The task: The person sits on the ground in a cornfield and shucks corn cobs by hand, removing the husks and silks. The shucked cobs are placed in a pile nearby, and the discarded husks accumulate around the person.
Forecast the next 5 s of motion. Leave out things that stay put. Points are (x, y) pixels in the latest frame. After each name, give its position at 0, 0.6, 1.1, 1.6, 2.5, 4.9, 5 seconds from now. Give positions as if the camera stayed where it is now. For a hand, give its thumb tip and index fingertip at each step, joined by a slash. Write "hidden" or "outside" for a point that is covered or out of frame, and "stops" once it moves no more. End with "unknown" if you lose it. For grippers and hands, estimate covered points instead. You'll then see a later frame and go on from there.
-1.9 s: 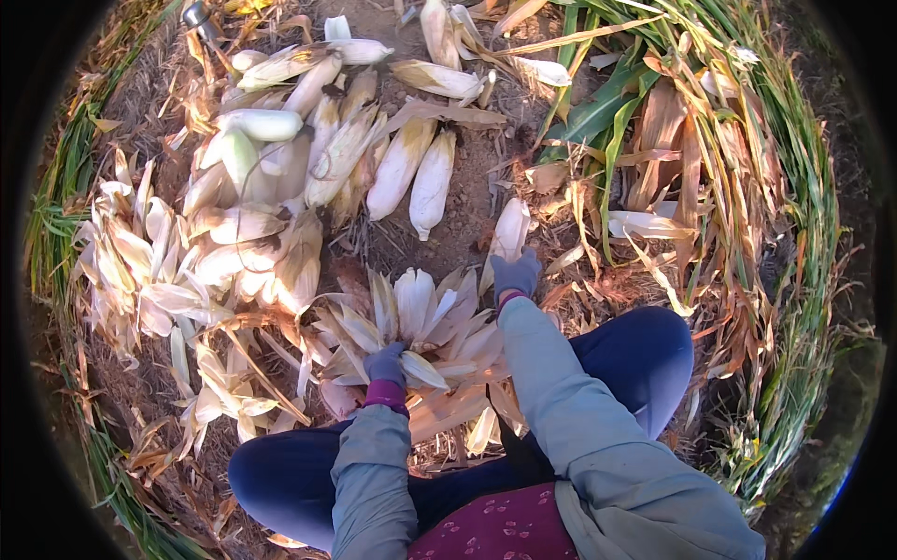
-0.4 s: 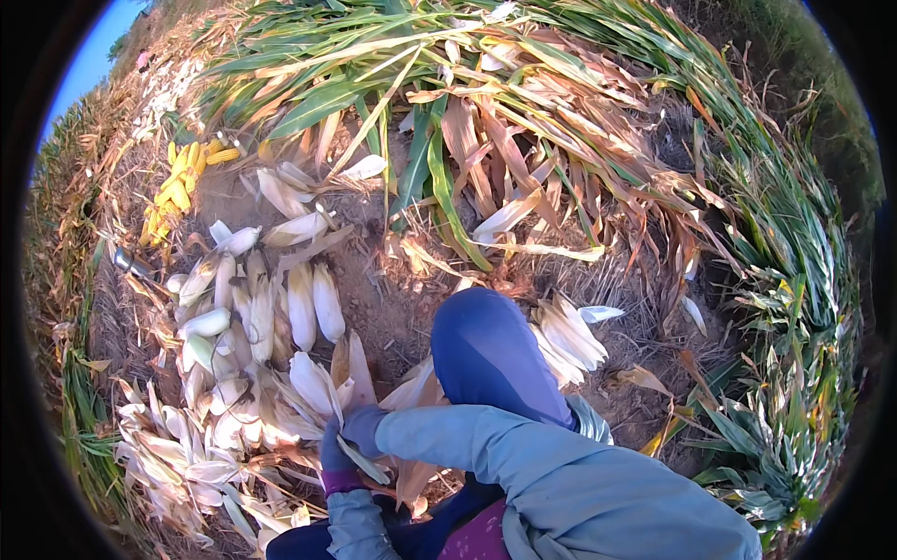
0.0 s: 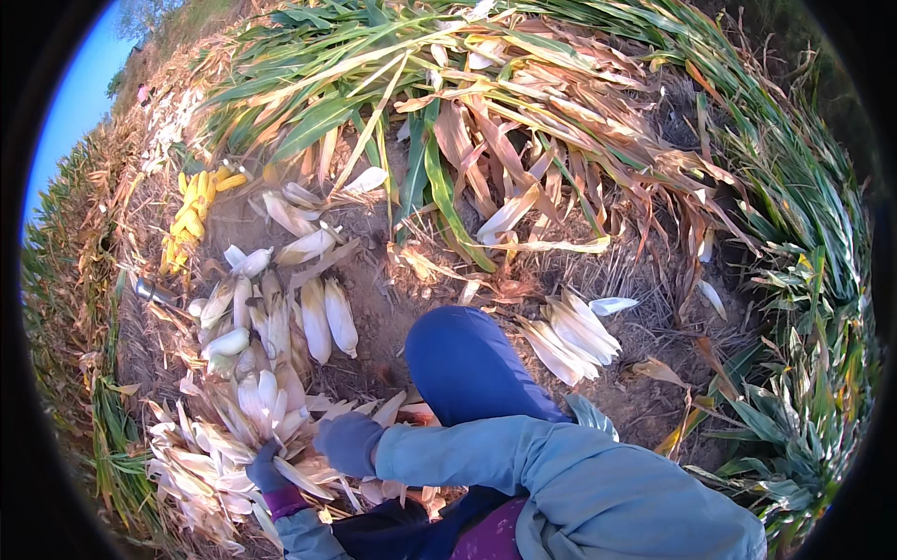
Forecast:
folded white husk with tan tip: (506, 218) (506, 218) (508, 224) (449, 213) (259, 357) hidden hidden
left hand: (270, 441)/(267, 439) (216, 501)/(220, 505) (215, 509)/(221, 514) (257, 424)/(268, 438) (266, 402)/(265, 388) (398, 436)/(398, 431) (417, 442)/(416, 439)
right hand: (335, 457)/(335, 448) (516, 234)/(517, 227) (509, 224)/(515, 221) (477, 204)/(468, 194) (260, 322)/(252, 315) (294, 365)/(297, 356) (285, 360)/(285, 353)

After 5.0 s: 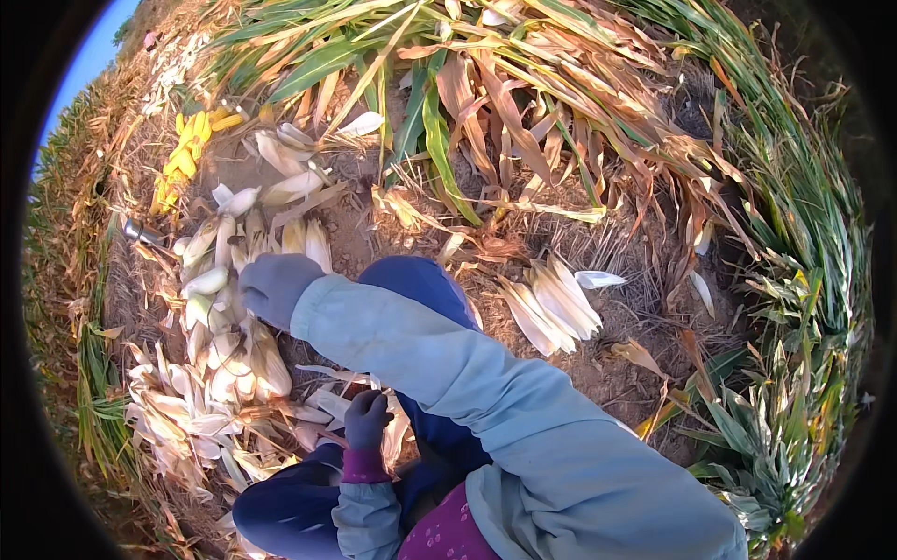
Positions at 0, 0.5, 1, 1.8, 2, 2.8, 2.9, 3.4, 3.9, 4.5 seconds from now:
stack of nested white husks: (552, 305) (552, 305) (545, 309) (531, 307) (531, 308) (474, 129) (444, 127) (420, 134) (408, 156) (404, 150)
left hand: (381, 396)/(380, 392) (386, 394)/(388, 393) (382, 407)/(381, 402) (384, 409)/(384, 405) (385, 411)/(384, 407) (410, 397)/(410, 398) (412, 395)/(411, 395) (422, 390)/(426, 391) (462, 401)/(465, 410) (532, 442)/(538, 445)
right hand: (247, 298)/(249, 291) (537, 268)/(552, 247) (557, 316)/(582, 281) (544, 334)/(566, 296) (552, 328)/(560, 311) (492, 161)/(504, 133) (467, 149)/(472, 124) (447, 138)/(447, 124) (414, 143)/(414, 121) (301, 256)/(300, 253)

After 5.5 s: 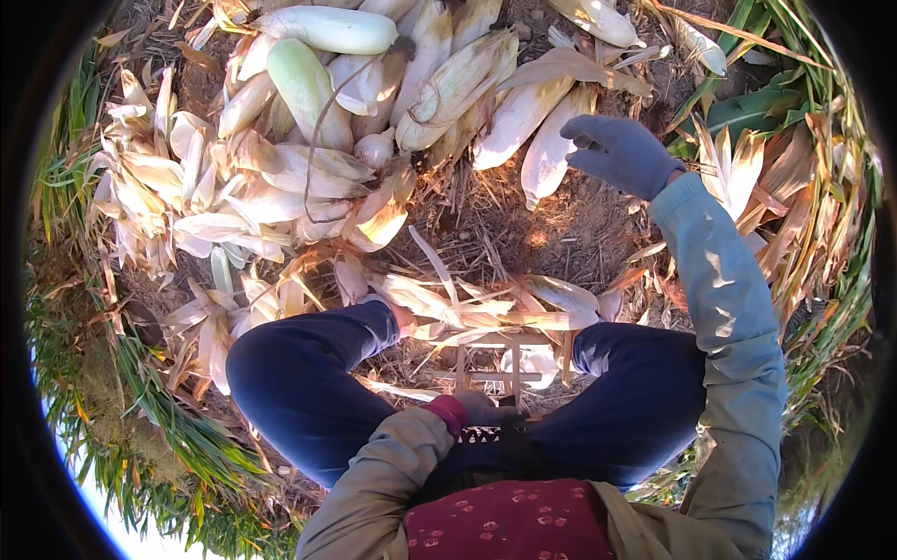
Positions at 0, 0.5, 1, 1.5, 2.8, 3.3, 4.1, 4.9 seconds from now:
small slatted stool: (512, 364) (513, 354) (468, 346) (468, 346) hidden hidden hidden hidden
corn ear with dark silk: (381, 209) (381, 209) (381, 209) (381, 209) (408, 191) (366, 229) (351, 213) (270, 196)
left hand: (517, 414)/(488, 418) (525, 343)/(513, 337) (295, 321)/(288, 286) (191, 310)/(200, 279) (186, 328)/(191, 295) (294, 285)/(275, 219) (322, 263)/(320, 147) (260, 246)/(228, 184)
right hand: (571, 159)/(570, 134) (575, 163)/(571, 130) (441, 209)/(458, 154) (410, 211)/(413, 204) (413, 169)/(435, 158) (360, 244)/(378, 156) (340, 211)/(346, 164) (454, 72)/(422, 60)

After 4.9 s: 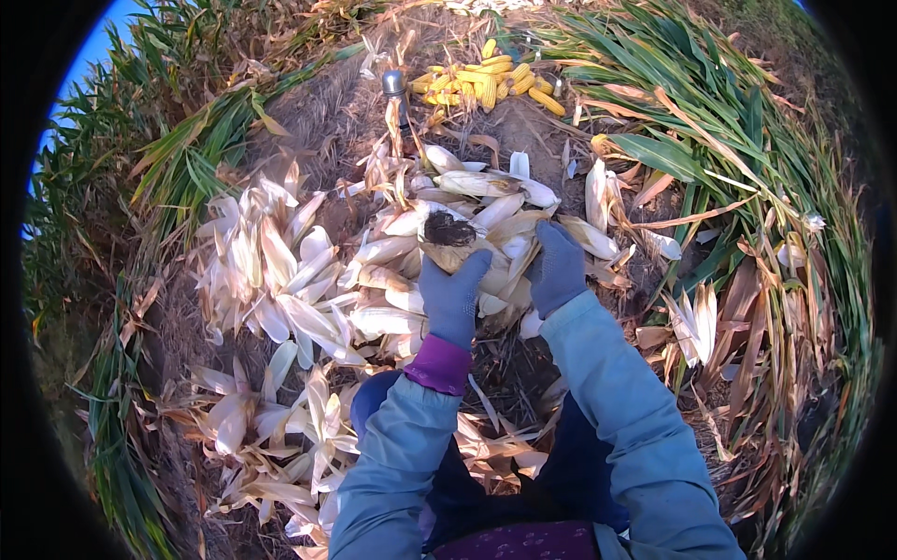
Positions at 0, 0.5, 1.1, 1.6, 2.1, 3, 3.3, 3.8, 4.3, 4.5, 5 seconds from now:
corn ear with dark silk: (455, 258) (354, 270) (408, 267) (425, 299) (399, 310) (454, 330) (464, 327) (467, 326) (446, 324) (447, 328) (438, 325)
broad white corn husk: (521, 273) (615, 261) (509, 443) (509, 443) (506, 353) (512, 262) (527, 255) (515, 275) (520, 235) (537, 224) (586, 192)
left hand: (469, 254)/(449, 238) (303, 262)/(314, 251) (348, 239)/(355, 228) (403, 277)/(416, 255) (400, 274)/(391, 261) (458, 323)/(464, 267) (465, 318)/(468, 264) (451, 310)/(458, 257) (425, 299)/(428, 258) (424, 297)/(430, 259) (410, 293)/(411, 262)
right hand: (539, 226)/(528, 224) (655, 225)/(647, 223) (517, 298)/(517, 271) (522, 396)/(519, 376) (532, 336)/(538, 334) (575, 248)/(577, 246) (583, 237)/(585, 236) (566, 255)/(568, 232) (584, 231)/(592, 223) (617, 219)/(631, 214) (620, 235)/(624, 234)

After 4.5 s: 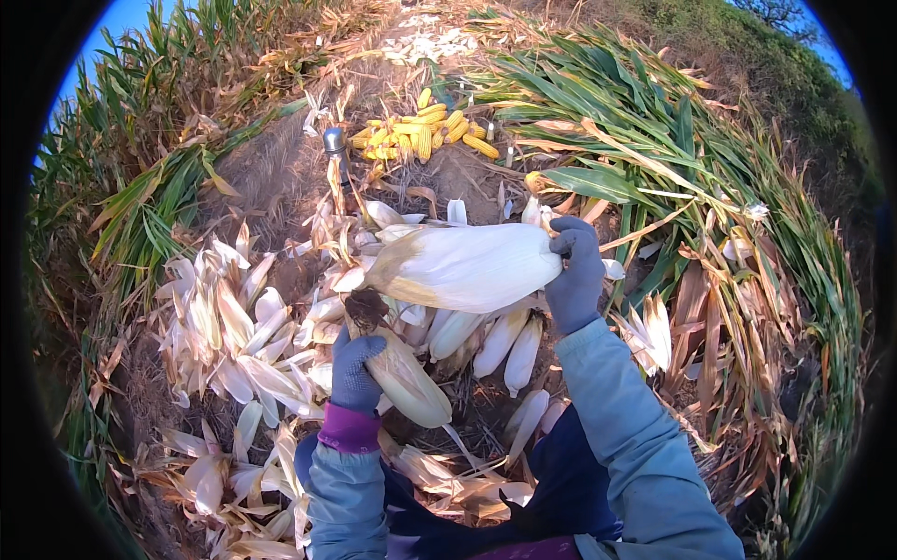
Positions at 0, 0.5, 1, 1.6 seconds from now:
broad white corn husk: (467, 266) (519, 229) (586, 353) (651, 331)
left hand: (375, 343)/(379, 308) (363, 341)/(362, 312) (344, 337)/(353, 325) (364, 336)/(373, 324)
right hand: (549, 251)/(561, 245) (559, 265)/(564, 263) (609, 382)/(612, 381) (666, 371)/(676, 368)

